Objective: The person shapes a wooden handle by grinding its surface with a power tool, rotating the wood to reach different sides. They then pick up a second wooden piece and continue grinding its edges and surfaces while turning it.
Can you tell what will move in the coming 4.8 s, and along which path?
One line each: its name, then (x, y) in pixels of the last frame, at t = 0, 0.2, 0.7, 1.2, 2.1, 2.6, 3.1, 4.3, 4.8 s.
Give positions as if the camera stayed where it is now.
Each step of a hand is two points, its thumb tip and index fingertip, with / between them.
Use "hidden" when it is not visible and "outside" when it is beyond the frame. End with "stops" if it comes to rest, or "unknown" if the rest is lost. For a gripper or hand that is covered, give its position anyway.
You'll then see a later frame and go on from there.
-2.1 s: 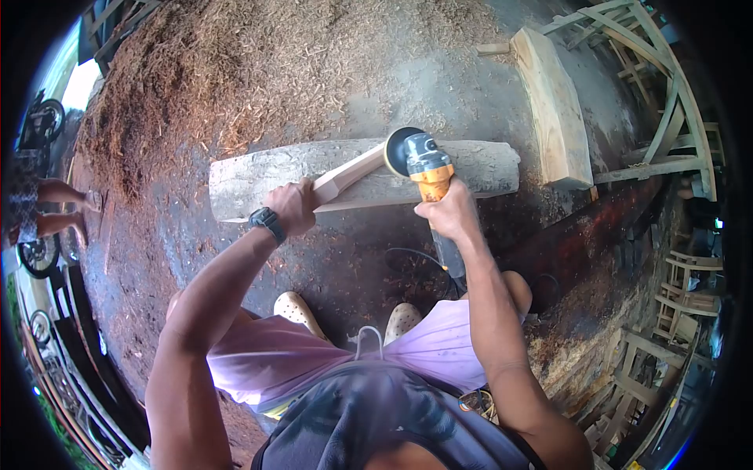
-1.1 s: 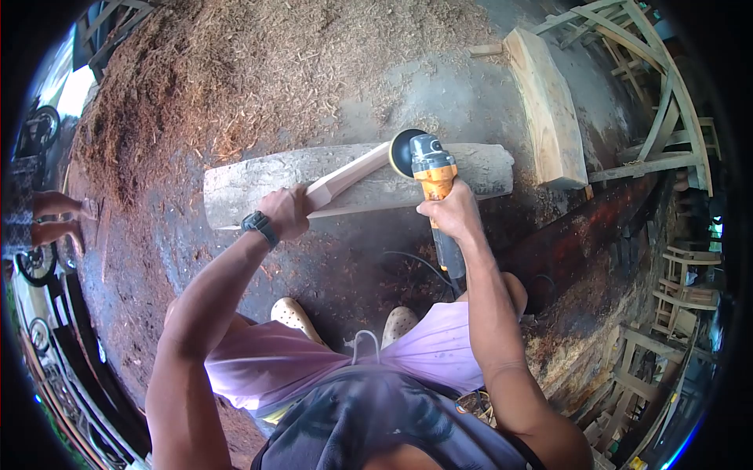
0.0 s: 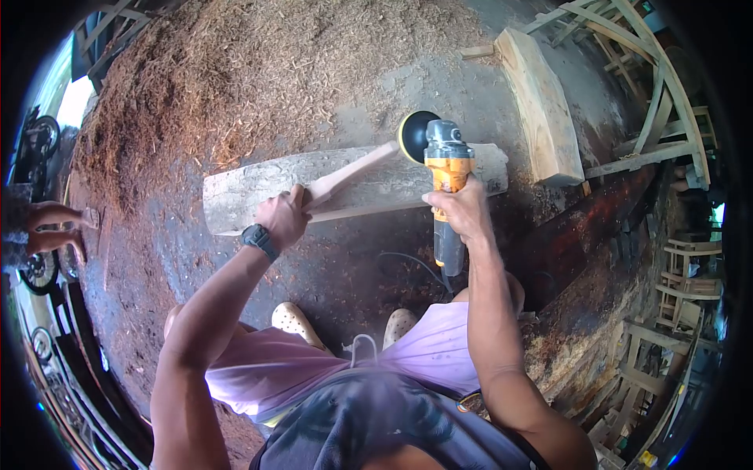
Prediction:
orange and grey angle grinder: (448, 179) (419, 201) (385, 224) (435, 194) (390, 208) (436, 186) (397, 206) (432, 192) (384, 212)
left hand: (310, 210)/(300, 200) (303, 210)/(301, 200) (295, 208)/(290, 201) stops
right hand: (430, 191)/(439, 175) (404, 217)/(415, 196) (382, 240)/(393, 215) (416, 207)/(429, 189) (384, 226)/(397, 203) (422, 201)/(435, 186) (390, 223)/(403, 199) (421, 208)/(433, 189) (385, 230)/(395, 204)

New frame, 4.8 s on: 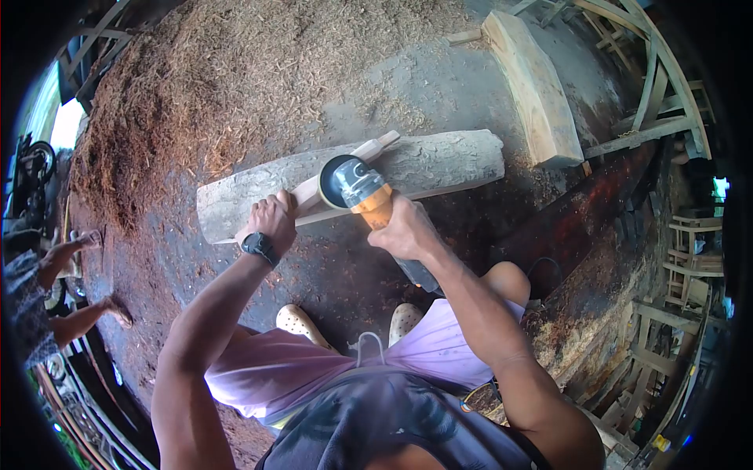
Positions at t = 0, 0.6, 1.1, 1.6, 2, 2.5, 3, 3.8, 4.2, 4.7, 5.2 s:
orange and grey angle grinder: (375, 209) (455, 171) (448, 157) (428, 150) (430, 144) (432, 142) (426, 140) (428, 138) (437, 140) (443, 141) (449, 137)
pale shaped wooden handle: (313, 190) (315, 186) (315, 196) (314, 191) (304, 212) (307, 222) (321, 229) (323, 241) (323, 236) (299, 262) (305, 189)
left hand: (284, 209)/(282, 201) (289, 211)/(285, 200) (321, 205)/(326, 212) (331, 217)/(320, 220) (324, 207)/(309, 216) (324, 204)/(316, 212) (339, 228)/(310, 225) (414, 220)/(408, 174) (345, 252)/(343, 248) (289, 273)/(279, 264) (292, 225)/(280, 219)
right hand: (377, 228)/(386, 200) (435, 183)/(443, 172) (429, 160)/(433, 151) (410, 152)/(412, 145) (413, 138)/(416, 135) (417, 134)/(420, 132) (409, 136)/(411, 133) (416, 128)/(414, 128) (422, 125)/(422, 124) (432, 124)/(432, 125) (436, 123)/(436, 124)

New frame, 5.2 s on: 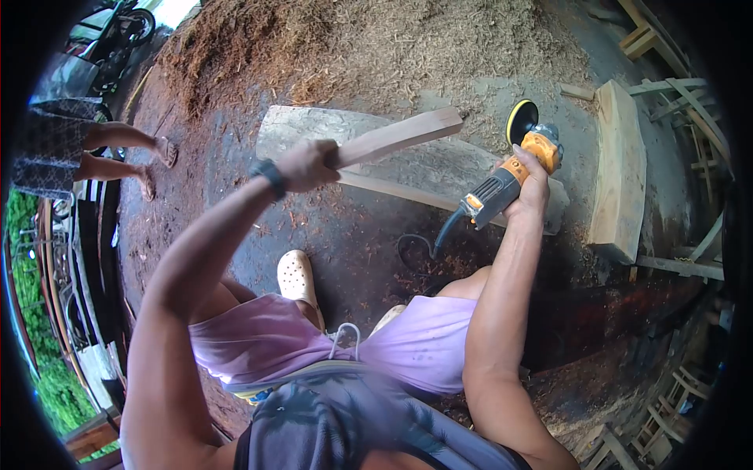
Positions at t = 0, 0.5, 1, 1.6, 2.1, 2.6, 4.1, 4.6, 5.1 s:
orange and grey angle grinder: (524, 163) (519, 162) (512, 157) (507, 154) (506, 150) (496, 141) (460, 215) (436, 183) (459, 159)
pale shaped wooden handle: (368, 146) (371, 155) (376, 153) (370, 159) (370, 159) (370, 159) (370, 159) (370, 159) (384, 158)
left hand: (340, 172)/(332, 162) (331, 205)/(323, 192) (323, 206)/(318, 173) (115, 218)/(108, 209) (158, 223)/(156, 210) (270, 229)/(261, 197) (342, 281)/(389, 250) (343, 297)/(380, 285) (334, 197)/(339, 191)
right hand: (518, 143)/(517, 147) (512, 144)/(511, 147) (503, 139)/(505, 142) (503, 133)/(502, 132) (502, 136)/(500, 134) (504, 117)/(495, 118) (488, 189)/(485, 177) (433, 139)/(458, 146) (433, 168)/(454, 155)

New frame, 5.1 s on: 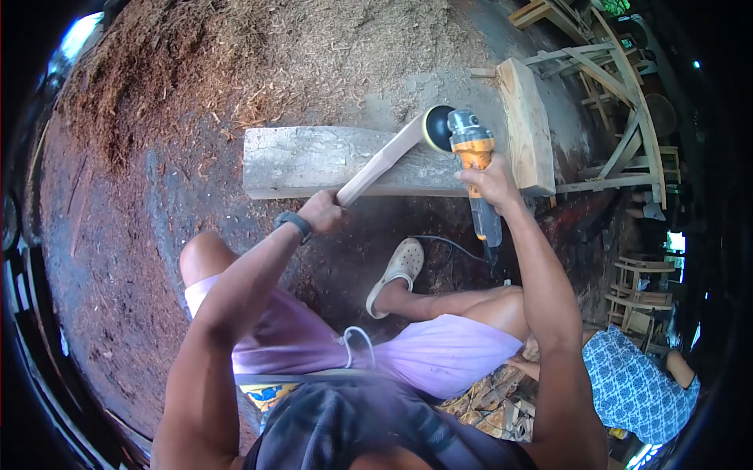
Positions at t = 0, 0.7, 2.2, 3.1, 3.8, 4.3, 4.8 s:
orange and grey angle grinder: (474, 162) (427, 176) (413, 176) (456, 162) (445, 167) (411, 181) (461, 160)
pale shaped wooden handle: (379, 166) (354, 173) (354, 174) (367, 166) (364, 169) (351, 177) (366, 168)
left hand: (353, 210)/(343, 204) (327, 205)/(315, 196) (323, 204)/(315, 200) (320, 199)/(313, 199) stops
right hand: (459, 171)/(466, 159) (414, 185)/(424, 173) (406, 190)/(411, 173) (448, 173)/(453, 165) (436, 179)/(442, 169) (407, 193)/(415, 177) (451, 168)/(457, 162)

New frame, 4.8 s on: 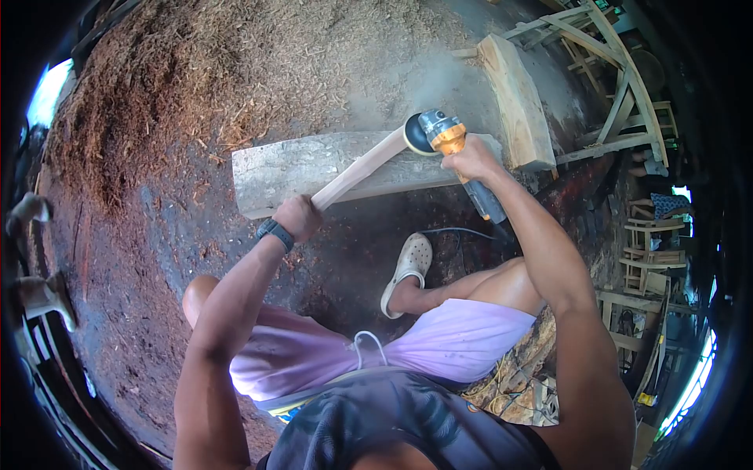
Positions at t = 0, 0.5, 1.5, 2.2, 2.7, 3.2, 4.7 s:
orange and grey angle grinder: (454, 149) (398, 184) (430, 158) (452, 148) (405, 182) (469, 143) (456, 156)
pale shaped wooden handle: (359, 172) (340, 186) (354, 175) (360, 169) (344, 183) (361, 169) (353, 162)
left hand: (314, 208)/(310, 209) (315, 209)/(309, 210) (318, 214)/(308, 212) (318, 213)/(309, 209) (319, 213)/(308, 211) (318, 211)/(308, 206) (307, 199)/(304, 194)
right hand: (445, 160)/(450, 152) (397, 199)/(401, 177) (422, 172)/(426, 163) (441, 160)/(446, 152) (406, 195)/(412, 176) (457, 149)/(464, 147) (447, 165)/(451, 157)

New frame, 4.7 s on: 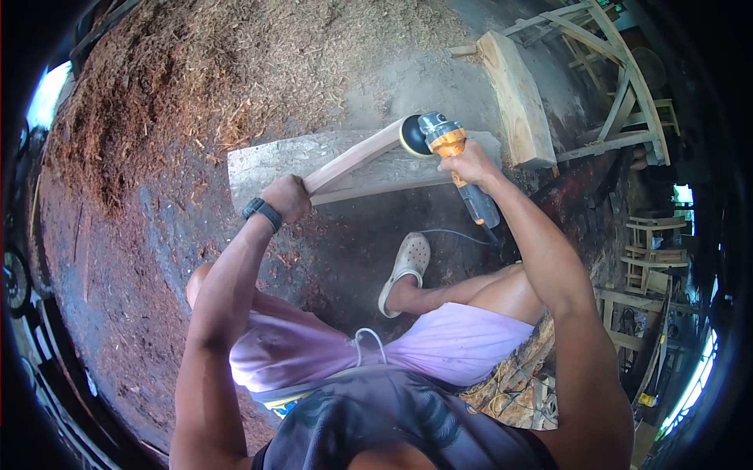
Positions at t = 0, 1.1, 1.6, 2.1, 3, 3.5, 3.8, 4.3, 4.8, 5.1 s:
orange and grey angle grinder: (452, 154) (433, 165) (441, 158) (416, 171) (406, 175) (437, 167) (462, 156) (405, 178) (460, 160) (418, 172)
right hand: (443, 163)/(447, 155) (428, 178)/(432, 161) (435, 169)/(437, 157) (412, 185)/(416, 165) (404, 191)/(408, 168) (432, 179)/(436, 162) (455, 166)/(459, 159) (403, 192)/(409, 170) (452, 171)/(457, 161) (415, 189)/(418, 173)

